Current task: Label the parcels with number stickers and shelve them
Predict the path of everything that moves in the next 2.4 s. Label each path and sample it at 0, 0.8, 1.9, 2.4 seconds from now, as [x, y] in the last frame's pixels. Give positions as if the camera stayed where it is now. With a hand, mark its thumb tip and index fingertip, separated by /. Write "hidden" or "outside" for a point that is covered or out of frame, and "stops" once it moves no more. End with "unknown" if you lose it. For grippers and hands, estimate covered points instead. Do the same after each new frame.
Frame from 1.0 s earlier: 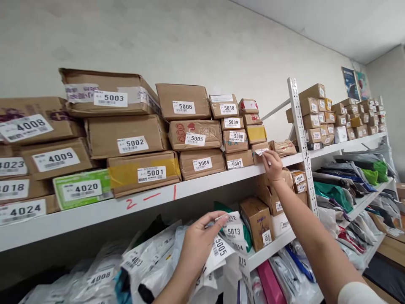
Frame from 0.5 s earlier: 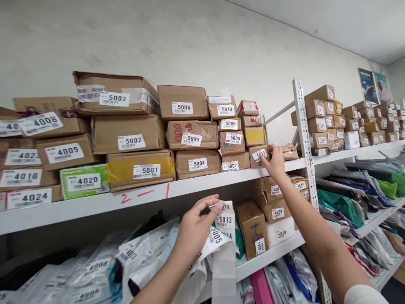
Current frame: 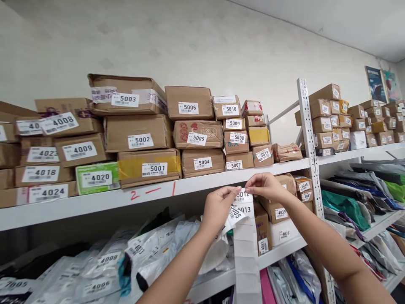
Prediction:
long strip of number stickers: [244, 220] [261, 178] [260, 168] [251, 173]
number sticker 5012: [242, 194] [258, 134] stops
number sticker 5013: [244, 209] [258, 151] [254, 121] [253, 121]
number sticker 5014: [245, 197] [259, 161] [259, 148] [251, 152]
number sticker 5015: hidden [261, 172] [259, 158] [251, 164]
number sticker 5002: hidden hidden [260, 168] [251, 178]
left hand: [246, 189]/[243, 192] [259, 152]/[255, 159] [261, 146]/[256, 152] [249, 152]/[247, 162]
right hand: [244, 193]/[245, 187] [261, 133]/[260, 133] [256, 120]/[255, 121] [256, 121]/[258, 111]

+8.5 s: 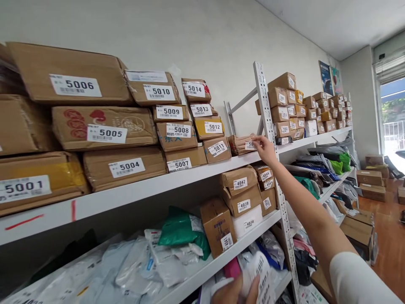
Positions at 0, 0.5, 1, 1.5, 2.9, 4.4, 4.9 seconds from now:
pale grey plastic mailer: [144, 258] [144, 258] [144, 258] [144, 258] [144, 258] outside [91, 298]
right hand: [253, 144]/[251, 145] [246, 143]/[252, 134] [229, 242]/[220, 230] outside outside [150, 287]/[155, 278] unknown

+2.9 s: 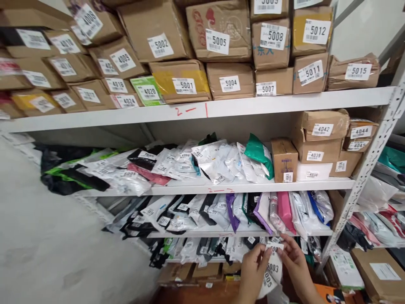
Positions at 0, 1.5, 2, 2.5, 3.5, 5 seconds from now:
long strip of number stickers: [272, 270] [191, 193] [196, 194] [209, 189] [207, 192] [213, 187]
number sticker 5003: [272, 267] hidden hidden hidden [216, 177] [215, 165]
number sticker 5004: hidden hidden hidden hidden [212, 187] [213, 174]
number sticker 5005: hidden hidden hidden hidden [207, 195] [211, 182]
pale grey plastic mailer: [221, 162] [207, 158] [214, 159] [219, 157] [216, 152] [219, 151]
left hand: [271, 248]/[269, 264] [200, 168]/[217, 169] [206, 174]/[213, 170] [213, 169]/[219, 170] [214, 166]/[220, 169] [217, 168]/[224, 168]
right hand: [279, 251]/[279, 245] [236, 171]/[238, 168] unknown

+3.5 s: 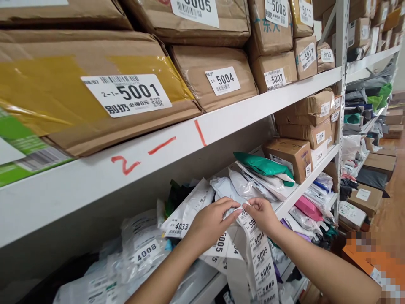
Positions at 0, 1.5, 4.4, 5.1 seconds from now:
long strip of number stickers: [257, 252] [258, 238] [251, 242] [276, 264]
number sticker 5003: [249, 223] [241, 207] [243, 237] [278, 221]
number sticker 5004: [257, 239] [249, 220] hidden [279, 240]
number sticker 5005: [261, 255] [259, 232] hidden [280, 257]
pale grey plastic mailer: [223, 191] [222, 189] [231, 213] [231, 213]
left hand: [239, 210]/[242, 209] [236, 212]/[239, 206] [172, 226]/[182, 223] [243, 280]/[232, 302]
right hand: [240, 205]/[245, 210] [247, 204]/[254, 214] [244, 234]/[256, 233] [282, 224]/[279, 220]

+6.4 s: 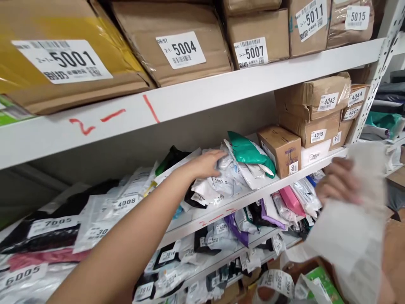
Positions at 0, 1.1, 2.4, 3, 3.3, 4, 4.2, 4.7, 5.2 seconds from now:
number sticker 5003: hidden [222, 186] [223, 174] [225, 174] [224, 176] [219, 172] stops
number sticker 5004: hidden [223, 198] [220, 184] [219, 181] [221, 188] [228, 186] [221, 185] [228, 172] [232, 171]
number sticker 5005: hidden hidden [222, 198] [222, 193] [223, 194] [228, 196] [223, 196] [227, 183] [226, 186]
pale grey plastic mailer: [221, 182] [208, 174] [207, 185] stops
left hand: [218, 172]/[227, 157] [219, 181]/[218, 181] [225, 170]/[221, 173] [225, 166]/[224, 168] [226, 167]/[224, 167] [224, 176]/[228, 175] [223, 178]/[233, 172] [230, 168]/[233, 171] [234, 165]/[238, 168]

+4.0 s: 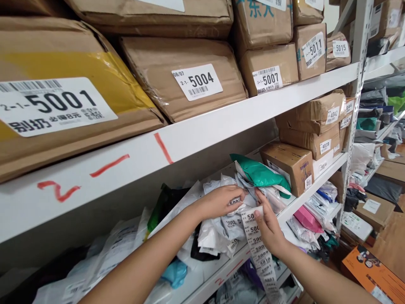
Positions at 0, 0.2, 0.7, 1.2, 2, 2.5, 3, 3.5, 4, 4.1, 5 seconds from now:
long strip of number stickers: [257, 243] [253, 244] [249, 241] [252, 238] [261, 253] [270, 248] [262, 253] [257, 234] [260, 238] [260, 236] [261, 241]
number sticker 5004: [249, 217] [243, 218] [244, 200] [246, 197] [246, 188] [242, 194] [245, 200] hidden hidden hidden hidden
number sticker 5005: [252, 230] [248, 231] [247, 213] [247, 218] [247, 226] [261, 222] [251, 228] [246, 210] [251, 197] [247, 195] [244, 200]
left hand: [241, 206]/[244, 203] [240, 209]/[248, 198] [244, 195]/[248, 198] [248, 190]/[251, 193] [245, 191]/[248, 189] [244, 196]/[248, 199] [244, 208]/[250, 207] [241, 198]/[249, 184] [250, 197]/[244, 196] [249, 196]/[242, 195] [248, 196]/[237, 197]
right hand: [255, 213]/[253, 194] [250, 209]/[242, 204] [244, 193]/[246, 204] [243, 194]/[244, 201] [251, 220]/[251, 225] [266, 217]/[261, 221] [256, 222]/[255, 227] [253, 205]/[250, 209] [249, 194]/[253, 205] [246, 198]/[249, 204] [245, 217]/[248, 225]

